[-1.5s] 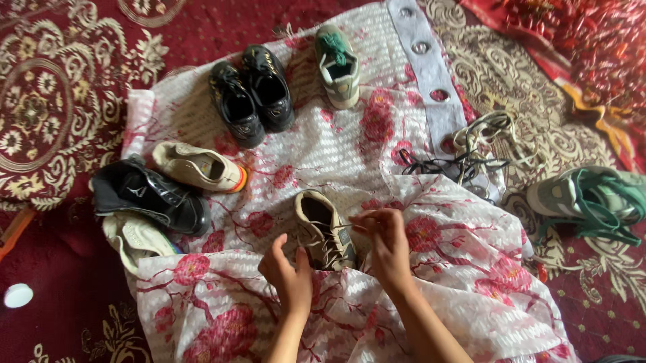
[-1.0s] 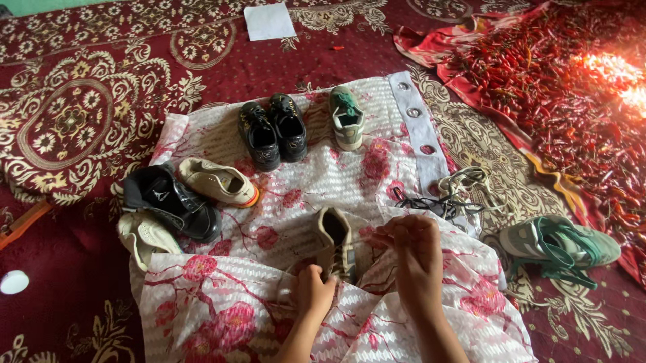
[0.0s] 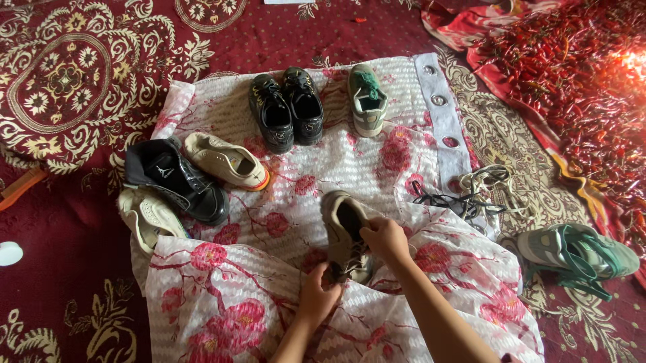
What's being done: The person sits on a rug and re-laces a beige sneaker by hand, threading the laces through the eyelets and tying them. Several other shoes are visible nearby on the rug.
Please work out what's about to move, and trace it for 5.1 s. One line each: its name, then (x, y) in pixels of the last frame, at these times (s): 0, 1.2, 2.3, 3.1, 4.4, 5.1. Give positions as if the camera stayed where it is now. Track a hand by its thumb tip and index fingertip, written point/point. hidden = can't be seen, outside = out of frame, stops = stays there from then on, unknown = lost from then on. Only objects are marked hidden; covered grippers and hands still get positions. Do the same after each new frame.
beige sneaker: (346, 238) (326, 222) (324, 224) (330, 227) (337, 228) (338, 227)
beige shoelace: (355, 254) (338, 220) (328, 230) (335, 230) (344, 235) (342, 233)
left hand: (339, 283)/(327, 261) (341, 226)/(342, 219) (314, 237)/(321, 228) (322, 235)/(321, 231) (335, 236)/(338, 244) (332, 233)/(327, 236)
right hand: (364, 230)/(362, 228) (331, 234)/(330, 228) (331, 238)/(327, 229) (340, 236)/(344, 220) (347, 243)/(349, 239) (349, 244)/(347, 238)

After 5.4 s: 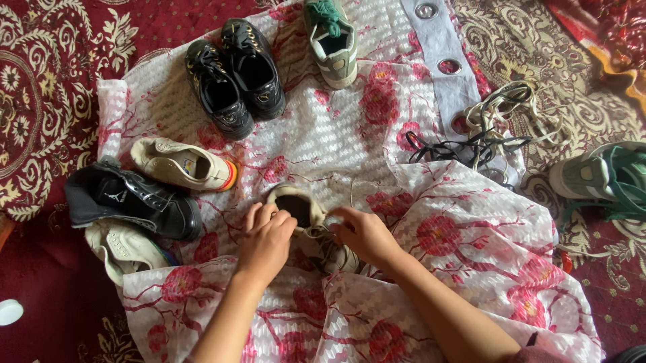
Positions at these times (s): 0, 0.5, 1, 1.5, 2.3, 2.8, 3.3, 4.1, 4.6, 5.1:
beige sneaker: (312, 228) (297, 216) (317, 228) (317, 228) (317, 228) (317, 228) (317, 228) (317, 228) (317, 228) (320, 235)
beige shoelace: (325, 230) (281, 216) (300, 212) (278, 219) (263, 209) (247, 210) (260, 210) (248, 221) (260, 217) (262, 258)
left hand: (287, 228)/(293, 225) (308, 244)/(302, 251) (303, 226)/(293, 216) (312, 239)/(312, 242) (317, 228)/(319, 214) (316, 233)/(313, 230) (319, 232)/(319, 232) (303, 225)/(303, 224) (280, 223)/(278, 226) (284, 270)/(268, 244)
right hand: (334, 230)/(331, 215) (329, 231)/(329, 233) (340, 221)/(336, 228) (328, 234)/(325, 227) (323, 232)/(328, 224) (326, 234)/(321, 223) (328, 235)/(321, 224) (344, 245)/(341, 235) (346, 219)/(340, 219) (340, 242)/(347, 234)

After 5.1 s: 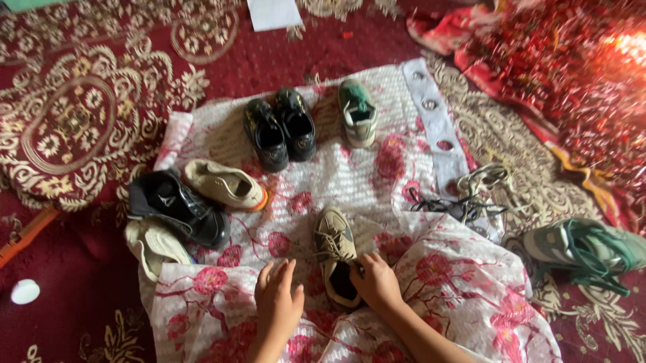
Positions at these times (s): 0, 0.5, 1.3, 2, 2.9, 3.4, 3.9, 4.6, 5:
beige sneaker: (338, 257) (344, 238) (327, 106) (330, 126) stops
beige sneaker: hidden hidden hidden outside outside (626, 347) (334, 252) (332, 238) (332, 238)
beige shoelace: (487, 185) (487, 185) (487, 185) (487, 185) (487, 185) (487, 185) (487, 185) (487, 185) (462, 190)
left hand: (299, 287)/(290, 261) (343, 261)/(324, 249) (317, 114)/(311, 118) (468, 227)/(460, 209) outside/(567, 329) (484, 300)/(479, 280) (315, 294)/(309, 277) (365, 256)/(361, 242) (382, 255)/(380, 242)
right hand: (351, 268)/(358, 262) (368, 244)/(369, 236) (398, 248)/(391, 248) (533, 248)/(542, 243) outside outside (369, 253)/(365, 246) (449, 237)/(447, 228) (455, 236)/(450, 231)

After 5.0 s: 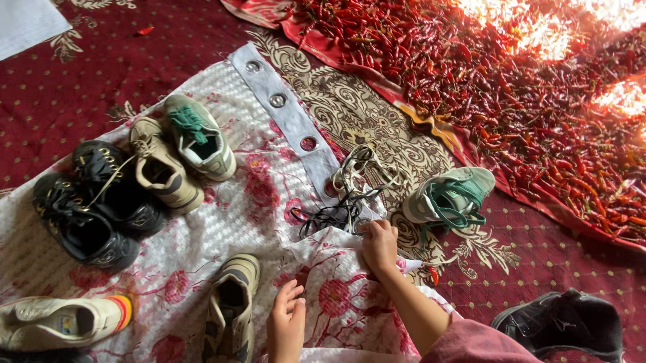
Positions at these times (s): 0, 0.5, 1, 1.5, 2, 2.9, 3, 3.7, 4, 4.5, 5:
beige sneaker: (231, 309) (231, 309) (231, 309) (231, 309) (245, 314) (254, 361) outside (228, 362) outside outside outside
beige shoelace: (358, 187) (357, 205) outside outside (265, 351) outside outside outside outside outside outside
left hand: (301, 301)/(294, 283) (302, 306)/(295, 286) outside outside (225, 337)/(211, 325) outside outside outside/(248, 354) (248, 361)/(243, 352) outside outside
right hand: (367, 236)/(361, 232) (356, 238)/(354, 227) outside outside (270, 338)/(272, 340) (291, 361)/(287, 349) outside/(285, 357) (263, 358)/(259, 352) (259, 358)/(255, 346) outside/(268, 352) outside

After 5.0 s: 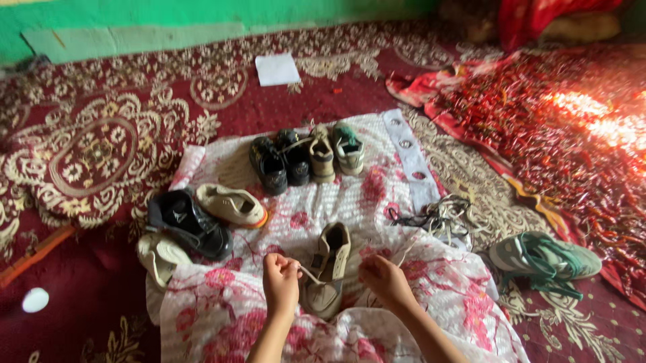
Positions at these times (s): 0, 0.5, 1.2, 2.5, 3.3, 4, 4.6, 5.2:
beige sneaker: (328, 270) (328, 270) (328, 270) (328, 270) (328, 270) (328, 270) (340, 271) (338, 261)
beige shoelace: (321, 279) (342, 257) (330, 258) (336, 222) (345, 175) (338, 286) (341, 275) (329, 276)
left hand: (294, 260)/(287, 261) (332, 258)/(330, 261) (322, 220)/(320, 230) (321, 143)/(315, 147) (340, 84)/(327, 96) (269, 170)/(269, 176) (336, 274)/(321, 261) (325, 277)/(325, 280)
right hand: (362, 270)/(363, 268) (352, 262)/(353, 256) (379, 256)/(380, 242) (359, 158)/(342, 154) (353, 133)/(343, 136) (387, 211)/(374, 206) (343, 279)/(343, 278) (338, 272)/(339, 271)

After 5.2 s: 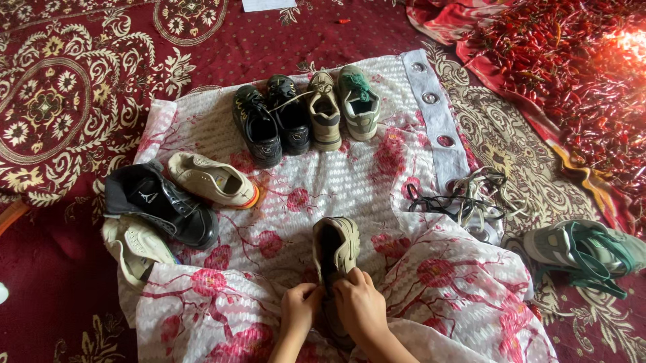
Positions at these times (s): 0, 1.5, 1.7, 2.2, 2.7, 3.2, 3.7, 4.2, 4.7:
beige sneaker: (336, 272) (338, 294) (338, 294) (338, 294) (338, 294) (338, 294) (338, 294) (338, 294) (340, 283)
beige shoelace: (325, 289) (327, 313) (330, 324) (321, 318) (314, 343) (327, 345) (347, 324) (339, 311) (340, 298)
left hand: (320, 287)/(319, 288) (320, 309)/(316, 293) (339, 311)/(328, 298) (295, 295)/(306, 300) (303, 309)/(283, 286) (302, 330)/(306, 288) (346, 338)/(346, 332) (345, 323)/(343, 320) (336, 299)/(334, 295)
right hand: (337, 292)/(337, 289) (335, 304)/(332, 295) (337, 325)/(329, 318) (418, 295)/(402, 279) (406, 298)/(410, 263) (335, 355)/(328, 338) (373, 311)/(366, 310) (355, 313)/(352, 316) (347, 308)/(361, 293)

